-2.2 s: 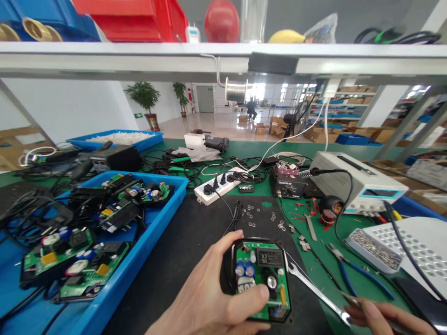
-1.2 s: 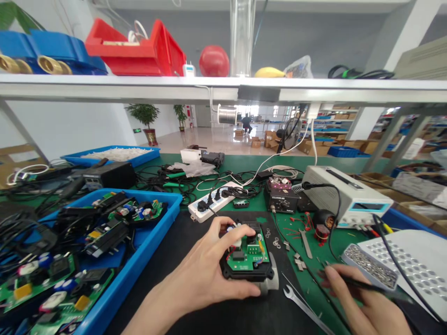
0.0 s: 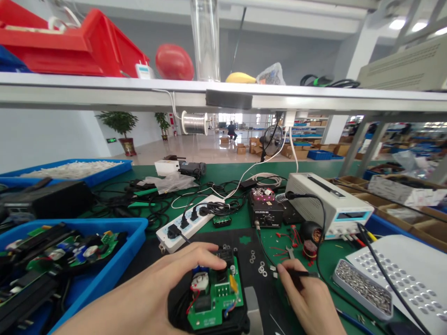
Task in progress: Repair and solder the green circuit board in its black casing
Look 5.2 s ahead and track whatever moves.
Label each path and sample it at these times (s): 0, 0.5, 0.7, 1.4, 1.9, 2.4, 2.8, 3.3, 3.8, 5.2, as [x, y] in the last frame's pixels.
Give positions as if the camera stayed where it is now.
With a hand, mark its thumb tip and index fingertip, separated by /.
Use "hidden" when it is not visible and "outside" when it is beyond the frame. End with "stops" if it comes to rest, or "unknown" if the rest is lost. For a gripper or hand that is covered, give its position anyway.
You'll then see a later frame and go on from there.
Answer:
right hand: [281, 268]/[280, 275] [283, 265]/[284, 272] [284, 265]/[285, 274] [283, 267]/[284, 275] [288, 267]/[289, 273] [286, 267]/[286, 272] [285, 267]/[286, 271] [284, 267]/[286, 268] [284, 266]/[286, 268] [281, 273]/[280, 272]

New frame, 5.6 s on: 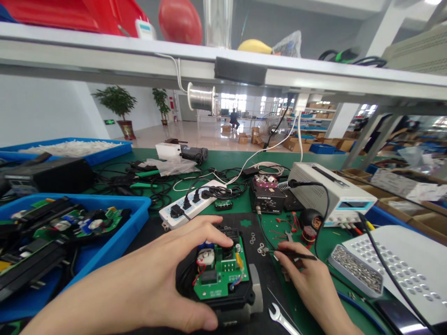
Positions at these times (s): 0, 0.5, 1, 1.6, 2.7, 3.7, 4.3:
black tweezers: [295, 254] [295, 252] [295, 251] [306, 245] [304, 250] [302, 253] [301, 253]
right hand: [278, 253]/[277, 249] [280, 250]/[279, 253] [279, 250]/[278, 254] [287, 244]/[287, 250] [291, 249]/[289, 255] stops

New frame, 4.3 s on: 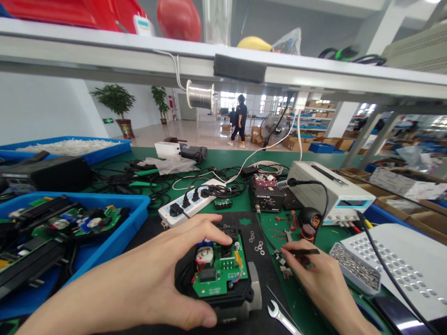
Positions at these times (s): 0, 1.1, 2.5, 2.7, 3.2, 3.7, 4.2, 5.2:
black tweezers: [300, 251] [303, 250] [302, 250] [303, 250] [300, 252] [301, 252] [301, 253] [306, 258]

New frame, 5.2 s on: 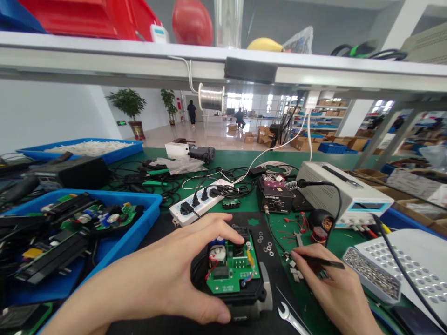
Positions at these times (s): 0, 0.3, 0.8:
left hand: [222, 325]/[239, 245] [218, 322]/[235, 241] [229, 305]/[238, 235]

